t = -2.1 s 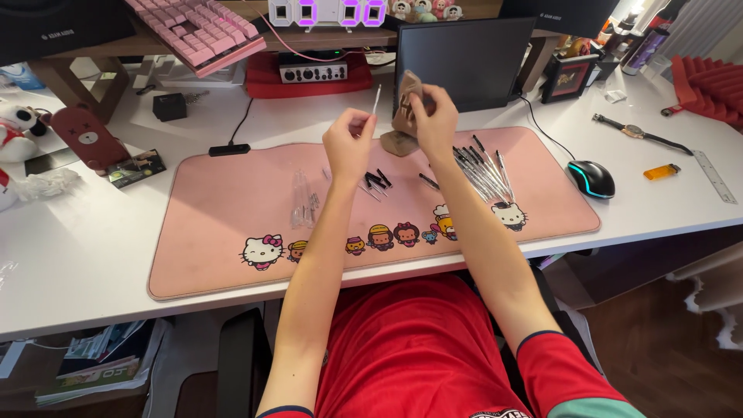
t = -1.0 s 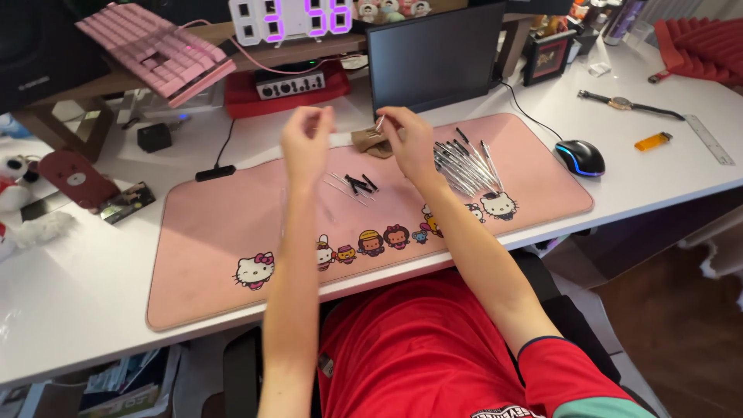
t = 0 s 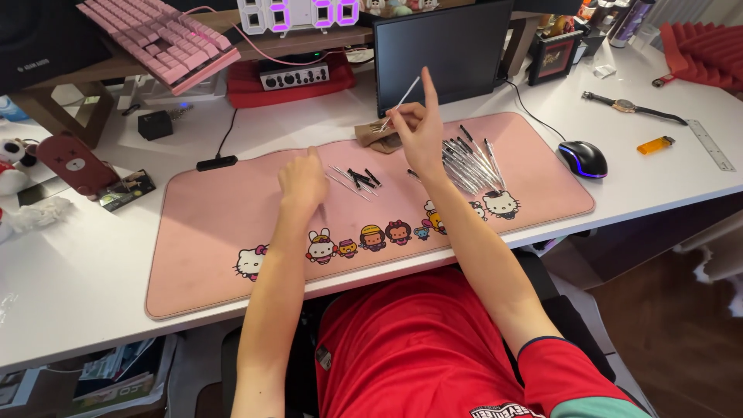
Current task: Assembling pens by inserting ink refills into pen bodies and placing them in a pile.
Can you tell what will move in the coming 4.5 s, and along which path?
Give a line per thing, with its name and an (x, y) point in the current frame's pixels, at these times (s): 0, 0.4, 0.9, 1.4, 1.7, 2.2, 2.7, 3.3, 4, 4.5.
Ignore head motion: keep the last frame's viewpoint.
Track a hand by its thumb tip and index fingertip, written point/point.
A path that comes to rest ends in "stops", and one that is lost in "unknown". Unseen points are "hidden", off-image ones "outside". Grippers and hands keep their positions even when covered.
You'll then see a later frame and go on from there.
thin ink refill: (401, 102) (399, 105) (389, 114) (386, 116) (385, 115) (379, 119) (367, 132) (348, 163) hidden hidden
clear pen barrel: (322, 206) (323, 191) (340, 171) (349, 173) (349, 174) (350, 174) (346, 175) (346, 168) stops
left hand: (316, 176)/(311, 160) (321, 168)/(318, 160) (343, 148)/(346, 139) (356, 156)/(361, 146) (356, 156)/(361, 147) (358, 157)/(362, 146) (354, 153)/(357, 143) (353, 149)/(353, 138) (349, 144)/(349, 135) (346, 144)/(346, 133)
right hand: (392, 109)/(426, 70) (393, 110)/(418, 78) (387, 112)/(404, 84) (384, 114)/(401, 84) (384, 115)/(401, 85) (379, 120)/(394, 87) (370, 127)/(377, 100) (363, 131)/(359, 128) (359, 139)/(355, 129) (356, 143)/(350, 129)

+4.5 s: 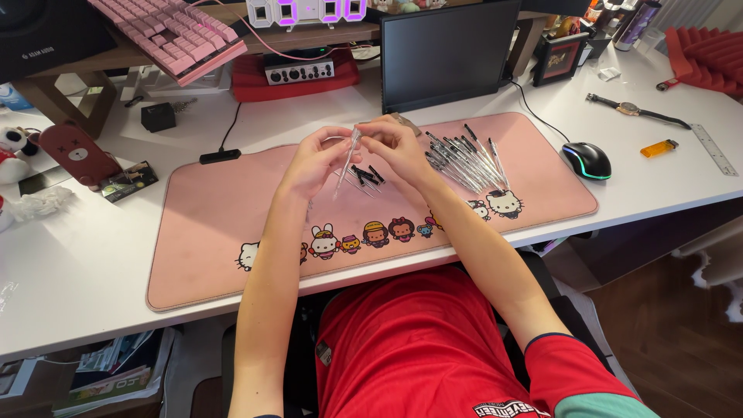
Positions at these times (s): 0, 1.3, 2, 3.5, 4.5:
brown cloth: (405, 123) (405, 123) (405, 123) (368, 125) (379, 109)
clear pen barrel: (347, 161) (344, 195) (344, 215) stops
black pen top: hidden hidden (339, 173) (342, 123) (363, 121)
left hand: (351, 141)/(351, 131) (350, 173)/(345, 155) (342, 194)/(335, 183) (341, 135)/(339, 131) (361, 128)/(364, 125)
right hand: (361, 141)/(356, 127) (371, 138)/(370, 134) (376, 167)/(374, 160) (367, 136)/(361, 116) (366, 116)/(368, 116)

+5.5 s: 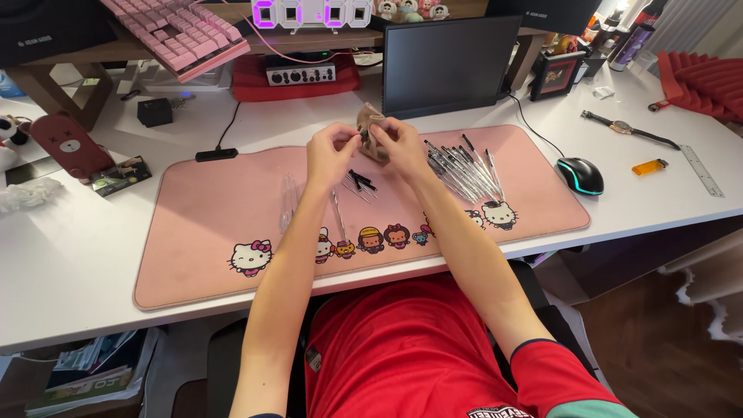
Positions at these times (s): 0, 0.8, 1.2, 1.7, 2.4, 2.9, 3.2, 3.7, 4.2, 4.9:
brown cloth: (370, 130) (370, 132) (369, 127) (375, 130) (377, 129) (374, 131) (373, 133) (379, 134) (360, 144) (371, 146)
black pen top: (361, 135) (348, 120) (365, 133) (365, 132) (367, 131) (366, 129) (365, 131) (340, 113) (345, 118) (376, 127)
left hand: (358, 139)/(361, 134) (342, 115)/(344, 112) (366, 134)/(362, 130) (367, 138)/(359, 133) (365, 140)/(362, 135) (364, 133)/(362, 141) (360, 132)/(357, 146) (331, 121)/(332, 130) (339, 127)/(336, 134) (345, 177)/(328, 173)
right hand: (368, 125)/(372, 135) (370, 123)/(374, 132) (367, 124)/(368, 131) (377, 119)/(374, 130) (380, 118)/(375, 130) (378, 121)/(373, 130) (377, 123)/(372, 132) (382, 114)/(386, 112) (367, 146)/(364, 139) (388, 118)/(385, 115)

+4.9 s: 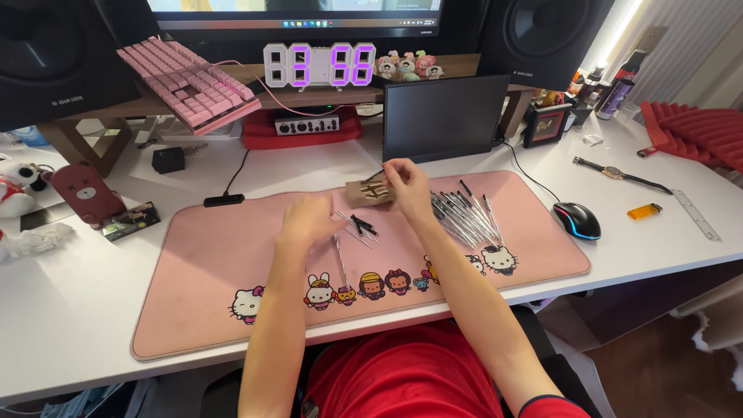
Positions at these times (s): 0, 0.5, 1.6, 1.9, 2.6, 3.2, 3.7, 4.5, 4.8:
clear pen barrel: (340, 260) (334, 257) (357, 231) (356, 230) (354, 228) (350, 225) stops
black pen top: (376, 175) (378, 174) (381, 179) (379, 182) (372, 188) (364, 191) stops
left hand: (346, 223)/(329, 218) (342, 246)/(336, 227) (371, 209)/(373, 203) (369, 211)/(373, 203) (366, 206)/(370, 199) (364, 200)/(367, 193) (362, 199)/(364, 193) (361, 189)/(367, 186) (361, 190)/(365, 186)
right hand: (387, 166)/(384, 164) (391, 165)/(389, 164) (389, 163)/(386, 163) (384, 168)/(384, 171) (375, 175)/(377, 176) (365, 182)/(366, 186) (364, 184)/(364, 188) (370, 179)/(366, 175) (368, 180)/(366, 178)

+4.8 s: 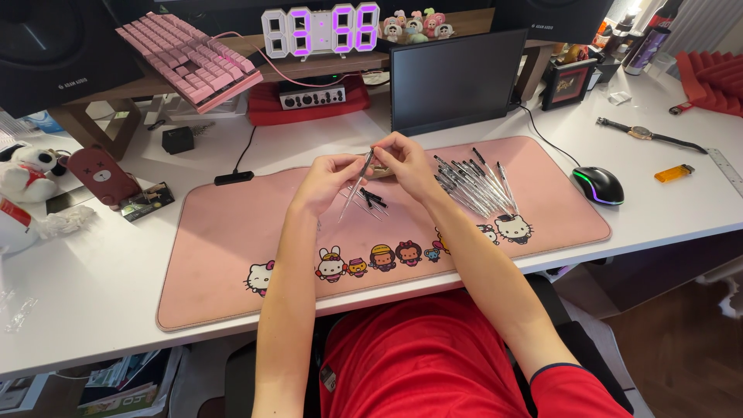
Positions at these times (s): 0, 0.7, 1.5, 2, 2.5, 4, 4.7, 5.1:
clear pen barrel: (353, 192) (358, 182) (372, 165) (376, 167) (374, 169) (369, 144) (341, 173) (354, 180)
black pen top: (368, 160) (371, 152) (380, 135) (386, 134) (382, 137) (403, 133) (349, 153) (372, 158)
left hand: (366, 161)/(370, 157) (370, 155)/(374, 154) (375, 161)/(379, 161) (377, 170)/(379, 168) (379, 173)/(376, 169) (309, 125)/(360, 139) (345, 139)/(361, 146) (359, 147)/(373, 159)
right hand: (373, 150)/(371, 148) (373, 151)/(373, 139) (374, 149)/(385, 122) (382, 143)/(389, 126) (378, 149)/(384, 120) (391, 136)/(398, 122) (379, 140)/(365, 139) (370, 150)/(370, 153)

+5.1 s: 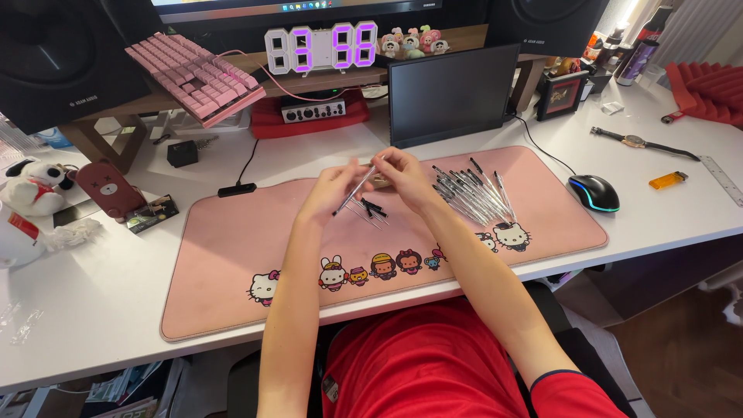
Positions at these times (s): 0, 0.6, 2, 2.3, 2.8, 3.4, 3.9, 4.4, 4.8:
brown cloth: (376, 179) (376, 179) (376, 179) (368, 174) (358, 176) (367, 167) (369, 167) (372, 167) (374, 160)
clear pen barrel: (354, 190) (367, 142) (450, 227) (450, 227) (450, 227) (450, 227) (450, 227) (450, 227) hidden
black pen top: (371, 170) (349, 140) (424, 205) hidden hidden hidden hidden hidden hidden
clear pen barrel: hidden hidden hidden hidden hidden (309, 237) (309, 237) (306, 227) (359, 176)
left hand: (359, 159)/(373, 170) (274, 142)/(328, 132) (255, 144)/(314, 136) (283, 135)/(317, 149) (317, 213)/(298, 207) (305, 215)/(301, 207) (310, 217)/(302, 206) (309, 199)/(304, 199) (341, 150)/(343, 154)
right hand: (370, 161)/(370, 165) (401, 138)/(398, 141) (486, 183)/(492, 177) (398, 188)/(388, 170) (373, 181)/(369, 176) (382, 165)/(380, 159) (382, 162)/(382, 158) (382, 158)/(381, 155) (379, 155)/(376, 152)

